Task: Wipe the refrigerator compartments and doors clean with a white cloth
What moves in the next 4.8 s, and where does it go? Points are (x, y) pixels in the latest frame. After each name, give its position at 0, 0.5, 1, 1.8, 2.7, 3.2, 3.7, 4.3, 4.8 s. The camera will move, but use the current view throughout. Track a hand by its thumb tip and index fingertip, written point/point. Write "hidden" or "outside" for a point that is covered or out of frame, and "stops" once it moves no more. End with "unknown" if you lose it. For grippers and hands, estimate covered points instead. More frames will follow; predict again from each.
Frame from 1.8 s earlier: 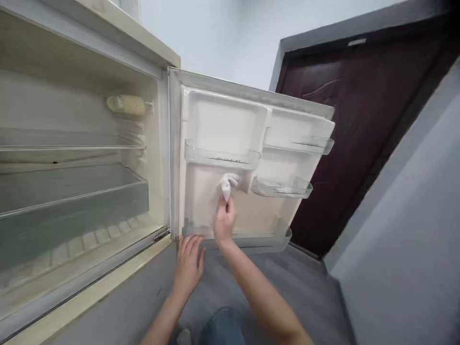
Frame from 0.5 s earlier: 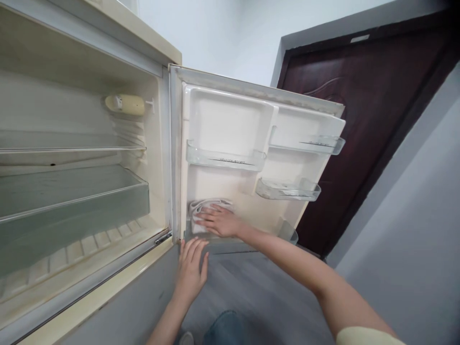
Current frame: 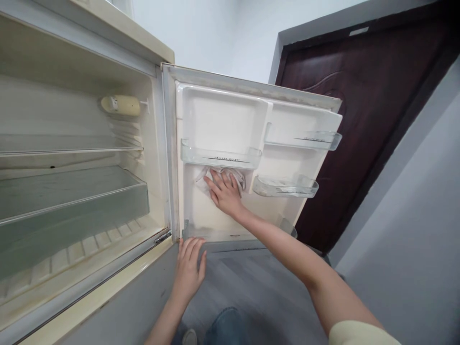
white cloth: (219, 180) (220, 187) (225, 209) (266, 197) (258, 204) (232, 203) (194, 222) (197, 233) (258, 229)
left hand: (204, 254)/(206, 243) (204, 254)/(207, 243) (203, 253)/(206, 243) (204, 253)/(207, 242) (201, 259)/(203, 242) (192, 243)/(183, 238) (194, 235)/(187, 231) (190, 237)/(185, 234) (191, 237)/(185, 232)
right hand: (213, 192)/(205, 178) (217, 203)/(206, 191) (231, 222)/(215, 220) (277, 203)/(267, 197) (267, 209)/(260, 204) (236, 210)/(232, 203) (199, 225)/(195, 221) (205, 240)/(203, 240) (268, 231)/(260, 231)

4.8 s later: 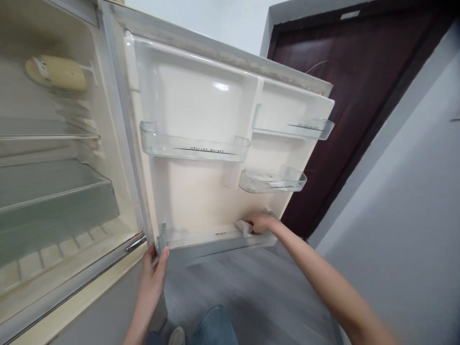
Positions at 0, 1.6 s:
white cloth: (244, 227) (232, 227)
left hand: (165, 247)/(161, 239) (173, 253)/(161, 239)
right hand: (255, 230)/(247, 230) (243, 232)/(233, 231)

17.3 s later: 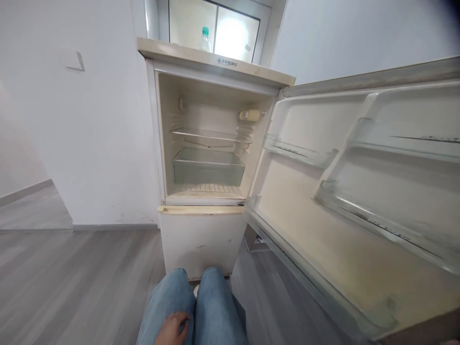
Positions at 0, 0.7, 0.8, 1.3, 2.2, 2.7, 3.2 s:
white cloth: hidden outside outside (301, 324) (291, 320) (285, 317) (282, 319)
white upper refrigerator door: hidden (314, 188) (305, 182) (219, 140) (208, 142) (213, 143) (213, 143)
left hand: (185, 324)/(192, 322) (173, 328)/(183, 309) (167, 339)/(177, 318) (163, 311)/(161, 286) (148, 213)/(148, 197) (156, 200)/(155, 184) (160, 194)/(158, 184)

